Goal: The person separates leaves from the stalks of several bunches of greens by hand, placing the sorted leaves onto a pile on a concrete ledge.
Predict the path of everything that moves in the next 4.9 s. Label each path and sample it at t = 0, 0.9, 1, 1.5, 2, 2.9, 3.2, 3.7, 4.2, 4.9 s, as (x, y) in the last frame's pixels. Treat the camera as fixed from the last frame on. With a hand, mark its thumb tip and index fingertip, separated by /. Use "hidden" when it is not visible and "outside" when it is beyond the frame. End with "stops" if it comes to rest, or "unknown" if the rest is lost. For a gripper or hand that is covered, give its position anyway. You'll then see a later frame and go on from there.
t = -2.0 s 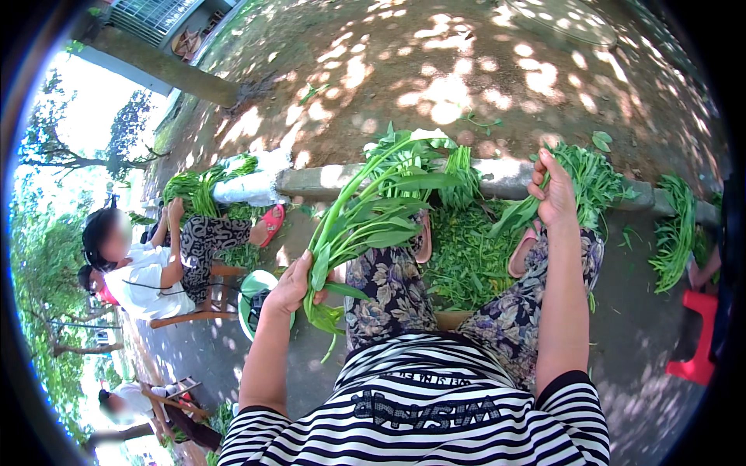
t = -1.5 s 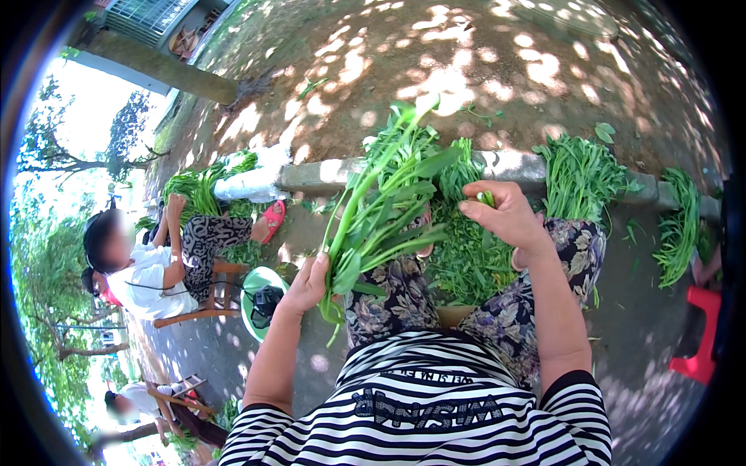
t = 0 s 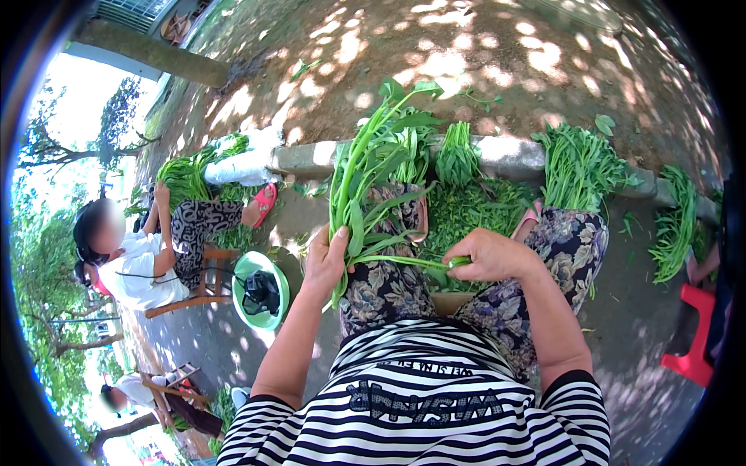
bunch of long water spinach stalks: (356, 198) (374, 202) (373, 202) (380, 204) (381, 204) (384, 204) (386, 199) (384, 191) (318, 174) (368, 270)
small handful of water spinach leaves: (458, 263) (423, 217) (421, 223) (423, 244) (423, 248) (425, 254) (428, 244) (447, 221) (484, 246) (440, 294)
left hand: (343, 227)/(354, 229) (368, 224)/(369, 227) (370, 224)/(370, 229) (375, 225)/(374, 228) (378, 224)/(375, 227) (383, 224)/(377, 225) (384, 222)/(376, 223) (374, 221)/(373, 226) (298, 197)/(314, 220) (429, 259)/(410, 246)
right hand: (455, 275)/(451, 267) (416, 230)/(409, 223) (417, 234)/(410, 229) (413, 259)/(417, 265) (417, 268)/(408, 269) (423, 268)/(434, 268) (425, 253)/(433, 250) (440, 230)/(436, 231) (475, 196)/(468, 192) (429, 249)/(429, 241)

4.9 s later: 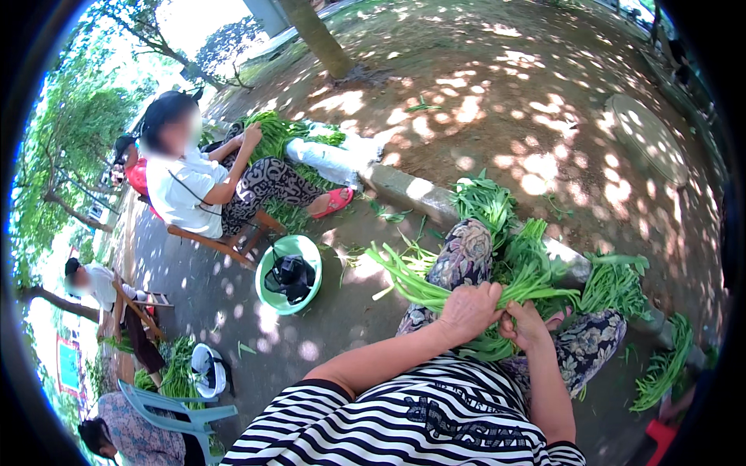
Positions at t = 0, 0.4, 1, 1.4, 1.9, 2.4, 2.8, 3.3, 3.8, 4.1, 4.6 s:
bunch of long water spinach stalks: (449, 298) (491, 298) (501, 285) (452, 225) (471, 254) (474, 246) (476, 259) (478, 264) (480, 278) (483, 286) (486, 287)
small handful of water spinach leaves: (495, 340) (494, 341) (509, 336) (498, 337) (542, 329) (531, 312) (536, 309) (578, 319) (526, 300) (527, 302) (533, 305)
left hand: (501, 309)/(493, 293) (486, 324)/(493, 292) (474, 318)/(471, 313) (430, 236)/(424, 220) (454, 256)/(451, 244) (465, 263)/(456, 249) (455, 252)/(453, 241) (459, 259)/(459, 248) (469, 279)/(474, 265) (478, 299)/(488, 263) (477, 282)/(479, 274)
right hand: (506, 301)/(503, 297) (500, 305)/(499, 293) (497, 310)/(499, 287) (484, 320)/(483, 309) (525, 319)/(524, 308) (522, 302)/(521, 296) (522, 303)/(525, 295) (567, 305)/(570, 297) (521, 298)/(523, 288) (522, 297)/(522, 289) (527, 301)/(532, 289)

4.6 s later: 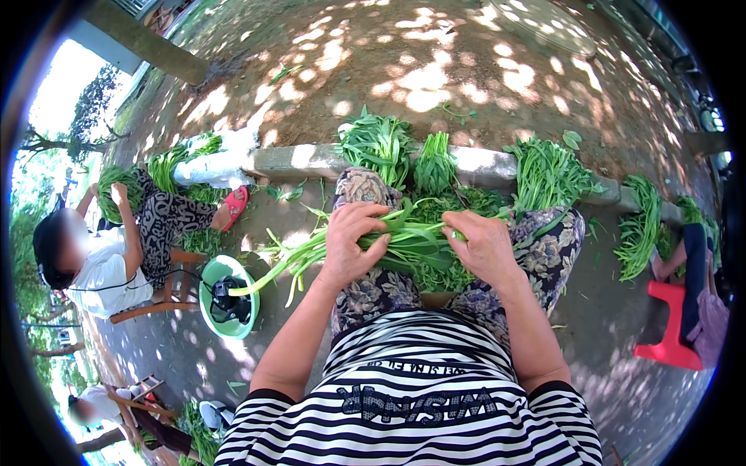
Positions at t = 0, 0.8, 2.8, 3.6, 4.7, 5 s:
small handful of water spinach leaves: (457, 236) (461, 223) (489, 204) (478, 187) (456, 211) (482, 215)
left hand: (383, 237)/(381, 228) (376, 223)/(373, 197) (383, 213)/(389, 212) (389, 214)/(389, 215) (389, 211)/(391, 211) (388, 211)/(392, 209)
right hand: (448, 234)/(448, 219) (451, 219)/(449, 206) (429, 223)/(428, 215) (427, 223)/(437, 214) (429, 222)/(434, 212) (404, 233)/(407, 219)

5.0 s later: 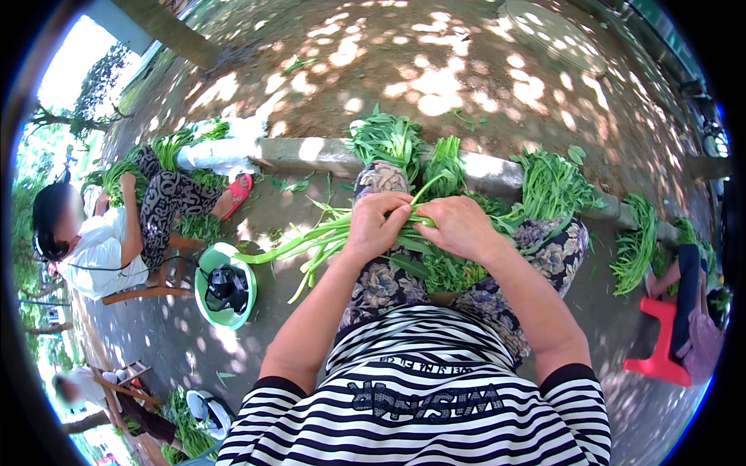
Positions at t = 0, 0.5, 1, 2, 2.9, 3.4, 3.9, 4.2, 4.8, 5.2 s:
bunch of long water spinach stalks: (399, 231) (375, 233) (400, 229) (402, 224) (401, 232) (400, 238) (401, 233) (416, 229) (427, 218) (420, 190)
small handful of water spinach leaves: (495, 219) (391, 198) (443, 221) (451, 170) (466, 194) (460, 183) (500, 176) (524, 172) (562, 254) (567, 260)
left hand: (405, 208)/(407, 207) (416, 217)/(411, 213) (410, 207)/(412, 208) (391, 214)/(392, 211) (389, 216)/(389, 208) (391, 211)/(387, 207) (392, 213)/(392, 208) (401, 228)/(396, 193) (404, 218)/(401, 204) (380, 188)/(382, 192)
right hand: (419, 231)/(422, 218) (378, 222)/(391, 199) (429, 231)/(436, 224) (431, 175)/(433, 165) (417, 211)/(414, 209) (411, 215)/(414, 213) (409, 194)/(418, 194) (578, 122)/(568, 119) (611, 216)/(606, 211) (610, 219)/(601, 213)

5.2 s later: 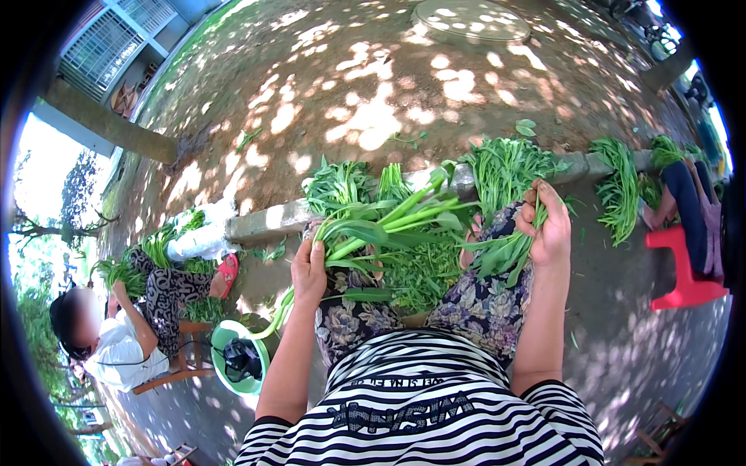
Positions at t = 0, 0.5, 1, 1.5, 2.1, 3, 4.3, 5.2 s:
bunch of long water spinach stalks: (356, 231) (340, 207) (337, 218) (336, 219) (342, 217) (336, 211) (343, 227) (339, 228)
small handful of water spinach leaves: (513, 247) (508, 251) (423, 253) (413, 240) (404, 231) (418, 276) (447, 224) (445, 212)
left hand: (318, 242)/(324, 244) (301, 230)/(316, 229) (304, 228)/(320, 232) (309, 229)/(322, 235) (308, 229)/(321, 232) (295, 232)/(310, 226) (329, 244)/(325, 234) (315, 233)/(321, 231)
right hand: (546, 187)/(535, 184) (536, 190)/(527, 186) (368, 271)/(363, 258) (356, 258)/(359, 255) (350, 255)/(351, 251) (408, 227)/(402, 233) (376, 246)/(388, 236) (377, 234)/(372, 224)

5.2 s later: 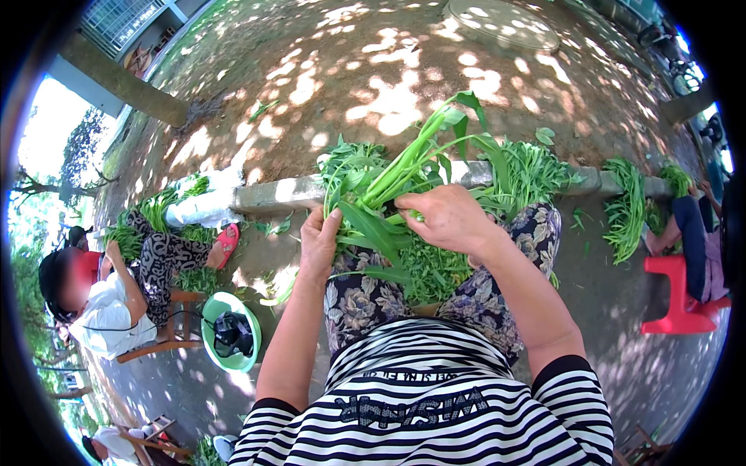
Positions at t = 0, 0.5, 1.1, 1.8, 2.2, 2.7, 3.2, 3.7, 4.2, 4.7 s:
bunch of long water spinach stalks: (364, 207) (359, 205) (361, 208) (365, 209) (368, 209) (371, 207) (369, 209) (357, 206) (374, 203) (345, 203)
small handful of water spinach leaves: (480, 204) (472, 200) (479, 198) (488, 199) (485, 195) (480, 164) (560, 211) (521, 212) (478, 198) (512, 227)
left hand: (338, 209)/(344, 208) (333, 209)/(343, 208) (335, 210)/(342, 206) (338, 211)/(344, 210) (340, 210)/(345, 208) (344, 209)/(348, 206) (340, 208)/(346, 207) (331, 209)/(340, 203) (354, 231)/(347, 209) (333, 222)/(334, 208)
right hand: (410, 217)/(404, 206) (388, 202)/(382, 186) (409, 207)/(405, 192) (424, 223)/(425, 214) (415, 224)/(426, 216) (434, 188)/(433, 183) (608, 172)/(600, 166) (531, 154)/(514, 144) (459, 200)/(461, 188) (491, 199)/(495, 187)

